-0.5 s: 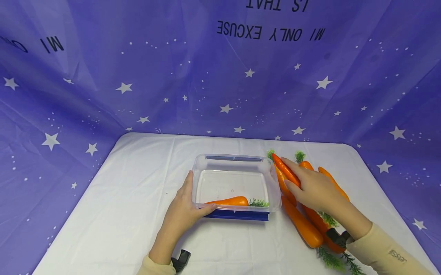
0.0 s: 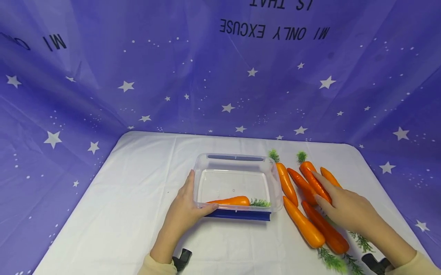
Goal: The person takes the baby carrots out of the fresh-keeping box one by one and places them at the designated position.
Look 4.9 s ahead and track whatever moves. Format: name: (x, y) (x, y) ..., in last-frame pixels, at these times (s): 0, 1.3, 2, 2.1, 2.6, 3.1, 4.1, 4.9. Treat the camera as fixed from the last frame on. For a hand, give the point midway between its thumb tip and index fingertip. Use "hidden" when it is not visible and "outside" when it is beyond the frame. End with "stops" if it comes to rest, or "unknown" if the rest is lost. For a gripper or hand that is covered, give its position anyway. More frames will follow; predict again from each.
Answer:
orange toy carrot with green leaves: (323, 190) (338, 216) (342, 225) (342, 220) stops
right hand: (312, 185) (333, 211) (335, 210) (334, 205) (285, 178) (239, 184) (225, 199) (226, 198)

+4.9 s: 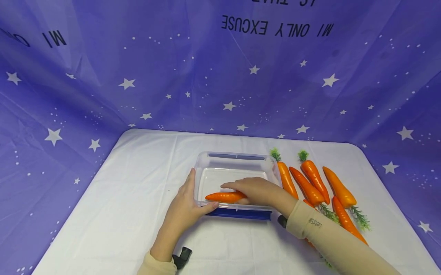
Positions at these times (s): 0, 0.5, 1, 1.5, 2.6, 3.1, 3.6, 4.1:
orange toy carrot with green leaves: (229, 197) (229, 192) (230, 190) (232, 183) (317, 193) (356, 210) (360, 221) hidden
right hand: (227, 197) (225, 196) (224, 192) (225, 183) (305, 185) (350, 204) (356, 218) unknown

